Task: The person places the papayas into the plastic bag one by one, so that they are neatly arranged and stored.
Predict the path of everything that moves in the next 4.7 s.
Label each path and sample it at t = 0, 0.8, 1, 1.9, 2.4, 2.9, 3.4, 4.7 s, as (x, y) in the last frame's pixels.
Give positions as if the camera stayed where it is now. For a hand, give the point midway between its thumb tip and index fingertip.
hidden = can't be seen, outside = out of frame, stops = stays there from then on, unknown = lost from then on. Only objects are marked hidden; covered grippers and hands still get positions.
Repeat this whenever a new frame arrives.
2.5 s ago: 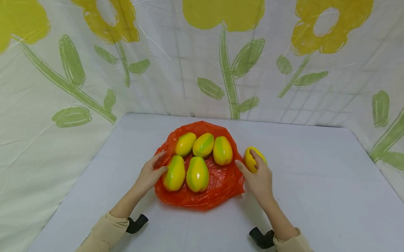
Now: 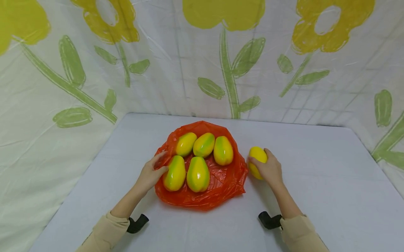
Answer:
yellow papaya: (258, 162) (259, 167) (257, 169) (253, 190) (235, 184) (228, 179) (228, 179) (219, 170)
right hand: (256, 154) (257, 157) (254, 160) (247, 178) (230, 171) (224, 168) (222, 169) (216, 163)

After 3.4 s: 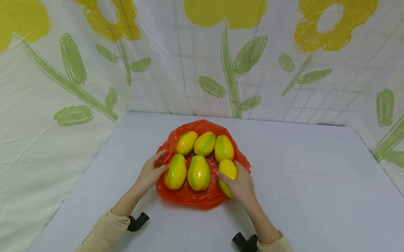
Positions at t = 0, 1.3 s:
yellow papaya: (229, 178) (220, 169)
right hand: (223, 168) (216, 162)

